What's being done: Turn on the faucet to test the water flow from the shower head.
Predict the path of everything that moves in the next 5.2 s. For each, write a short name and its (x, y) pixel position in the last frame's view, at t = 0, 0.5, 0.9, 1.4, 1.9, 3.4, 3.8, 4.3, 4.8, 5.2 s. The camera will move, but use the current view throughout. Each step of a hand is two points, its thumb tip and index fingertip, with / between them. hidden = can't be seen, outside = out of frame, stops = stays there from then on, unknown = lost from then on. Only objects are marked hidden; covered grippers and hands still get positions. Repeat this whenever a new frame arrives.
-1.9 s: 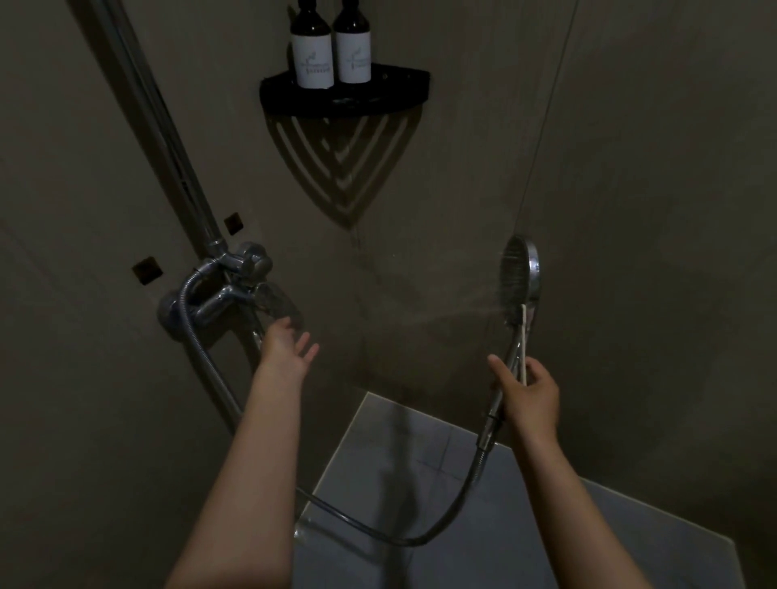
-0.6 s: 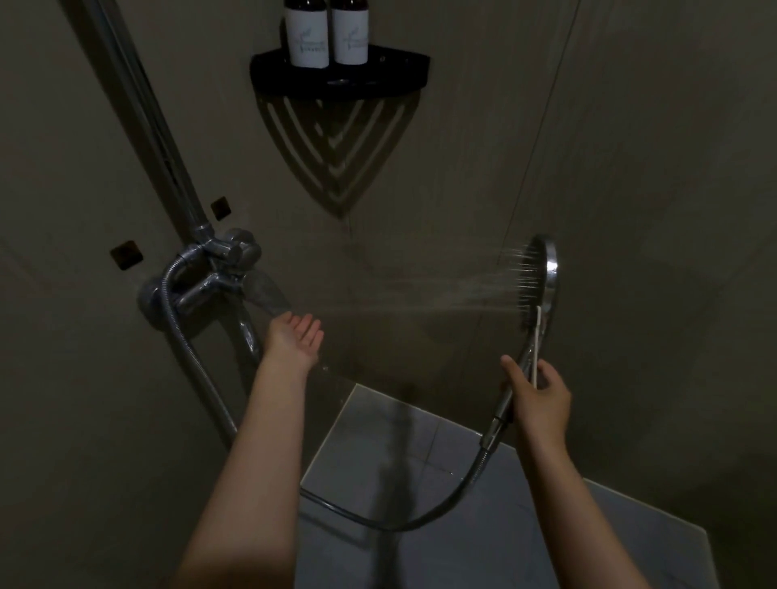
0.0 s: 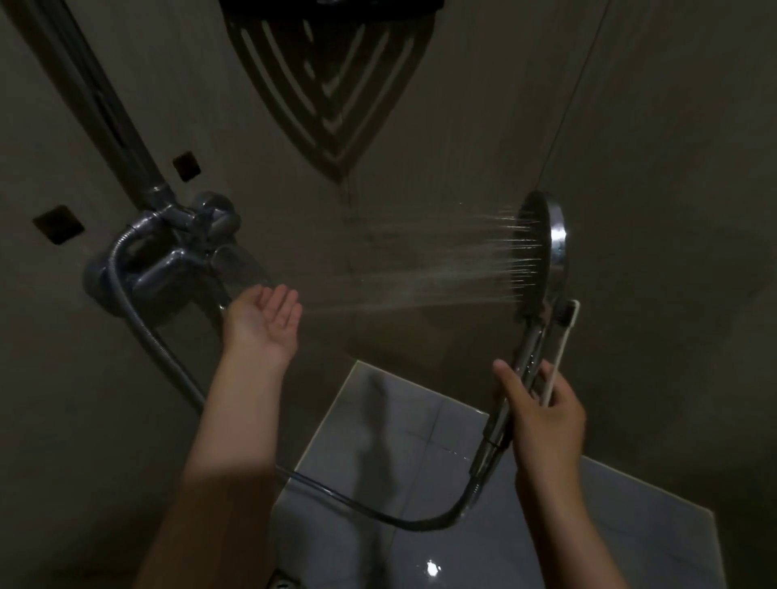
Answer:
chrome handheld shower head: (540, 282) (523, 261) (524, 253) (524, 256) (529, 268) (595, 267) (602, 273) (596, 270) (559, 263) (550, 260)
white toothbrush with black bristles: (560, 355) (541, 335) (544, 327) (542, 330) (545, 337) (607, 338) (616, 340) (607, 336) (571, 328) (561, 323)
left hand: (264, 289)/(278, 282) (259, 283)/(278, 276) (255, 280)/(277, 274) (255, 281)/(271, 274) (254, 282)/(271, 277) (262, 280)/(277, 281) (260, 282)/(272, 285) (263, 290)/(274, 278) (261, 298)/(276, 289) (279, 300)/(270, 297)
right hand: (498, 364)/(502, 368) (480, 338)/(486, 346) (481, 332)/(487, 342) (485, 336)/(485, 344) (492, 347)/(491, 357) (546, 339)/(558, 346) (553, 342)/(559, 355) (547, 336)/(549, 348) (518, 335)/(521, 336) (510, 332)/(510, 330)

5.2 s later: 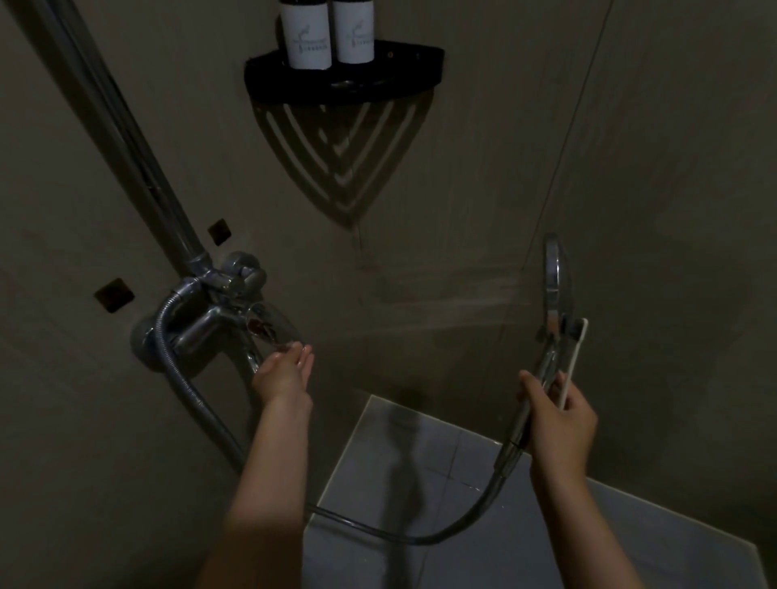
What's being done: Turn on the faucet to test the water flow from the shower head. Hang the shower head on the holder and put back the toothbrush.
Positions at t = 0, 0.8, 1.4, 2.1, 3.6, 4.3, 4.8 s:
chrome handheld shower head: (556, 304) (509, 296) (500, 290) (497, 288) (536, 260) (548, 140) outside
white toothbrush with black bristles: (572, 363) (534, 351) (526, 345) (521, 341) (551, 336) (601, 219) outside
left hand: (304, 348)/(297, 347) (290, 349)/(285, 351) (293, 349)/(289, 351) (346, 348)/(346, 340) (496, 387)/(488, 355) (541, 304)/(532, 274) (479, 111)/(481, 67)
right hand: (524, 372)/(525, 370) (486, 365)/(492, 357) (480, 357)/(483, 355) (479, 356)/(478, 360) (507, 336)/(510, 324) (551, 241)/(547, 226) (469, 18)/outside

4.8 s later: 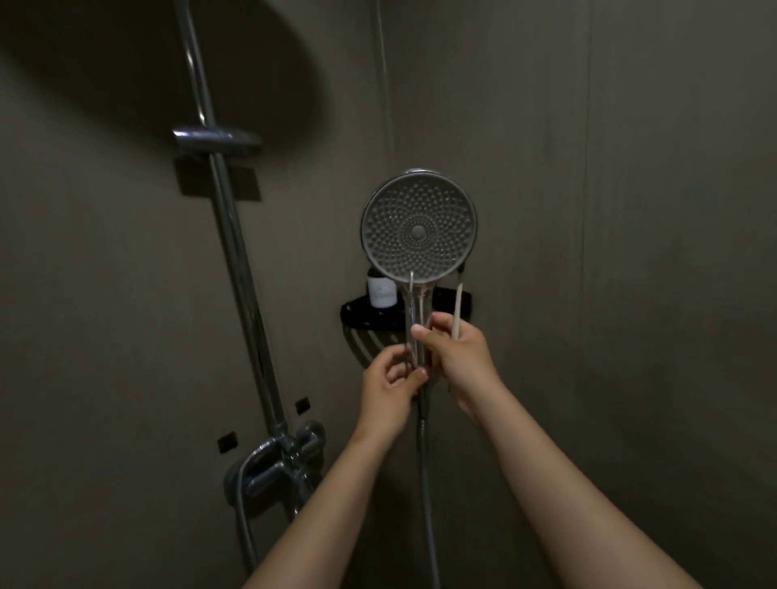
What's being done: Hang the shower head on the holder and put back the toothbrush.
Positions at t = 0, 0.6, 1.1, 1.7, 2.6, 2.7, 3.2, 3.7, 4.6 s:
chrome handheld shower head: (419, 249) (287, 29) outside outside outside outside outside outside outside
white toothbrush with black bristles: (458, 311) (331, 91) (305, 18) (284, 32) (285, 33) (285, 34) (259, 46) (265, 57) (319, 126)
left hand: (426, 370)/(424, 349) (304, 156)/(303, 153) (293, 162)/(303, 170) (270, 173)/(270, 174) (263, 174)/(270, 175) (263, 175)/(268, 175) (270, 190)/(276, 196) (265, 197)/(273, 202) (283, 204)/(276, 213)
right hand: (412, 329)/(421, 317) (293, 112)/(308, 109) (270, 37)/(276, 42) (254, 44)/(258, 50) (257, 41)/(262, 53) (258, 41)/(262, 53) (237, 61)/(245, 74) (239, 64)/(250, 83) (309, 124)/(302, 142)

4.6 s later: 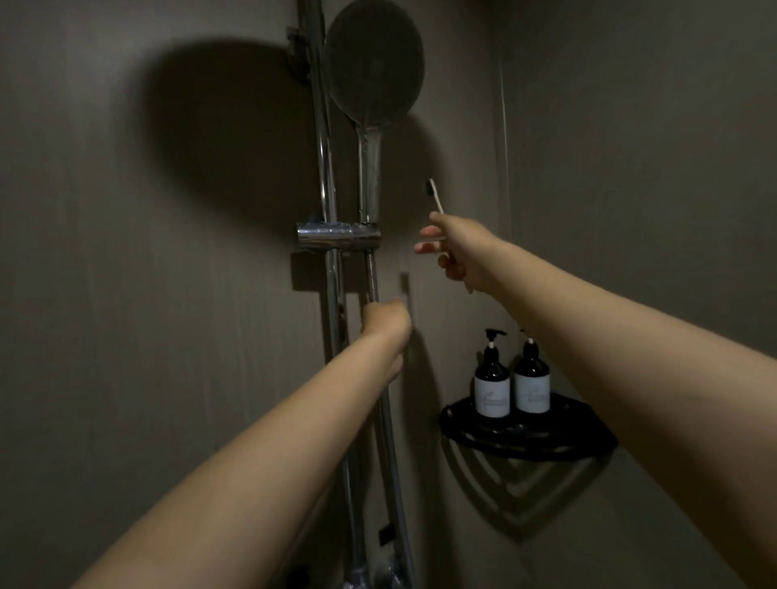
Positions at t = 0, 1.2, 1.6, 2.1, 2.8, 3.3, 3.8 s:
white toothbrush with black bristles: (444, 219) (637, 461) (609, 401) (586, 420) (591, 418) (590, 419) (604, 421)
left hand: (394, 302)/(384, 308) (630, 457)/(639, 459) (636, 406)/(640, 409) (622, 412)/(644, 421) (626, 418)/(643, 430) (623, 422)/(644, 435) (611, 426)/(656, 446)
right hand: (433, 215)/(423, 235) (675, 491)/(677, 497) (644, 409)/(645, 416) (614, 410)/(621, 415) (618, 419)/(627, 425) (621, 406)/(621, 427) (660, 421)/(651, 449)

